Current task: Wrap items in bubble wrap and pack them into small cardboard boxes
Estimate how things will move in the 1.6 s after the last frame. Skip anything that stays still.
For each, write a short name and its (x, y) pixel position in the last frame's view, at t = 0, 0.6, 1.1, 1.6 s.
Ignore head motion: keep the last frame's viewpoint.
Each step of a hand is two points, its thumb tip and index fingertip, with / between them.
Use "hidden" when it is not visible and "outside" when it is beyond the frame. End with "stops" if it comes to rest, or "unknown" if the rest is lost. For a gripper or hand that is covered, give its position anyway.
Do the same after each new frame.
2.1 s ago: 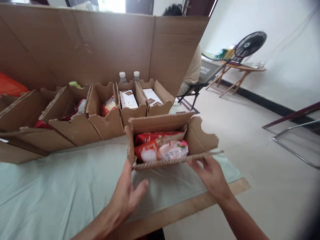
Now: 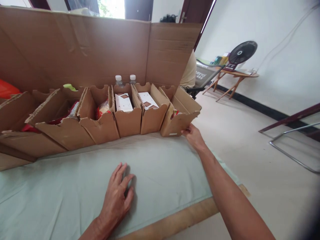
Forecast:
small cardboard box with red snack packets: (179, 112) (164, 103) stops
small cardboard box with white carton: (151, 109) (151, 109) (159, 126) (195, 175)
left hand: (127, 185)/(133, 177) (128, 186)/(134, 175) (122, 180)/(126, 168) (141, 180)/(136, 154)
right hand: (181, 131)/(181, 126) (169, 119)/(170, 109) (167, 144)/(162, 142) (220, 215)/(224, 193)

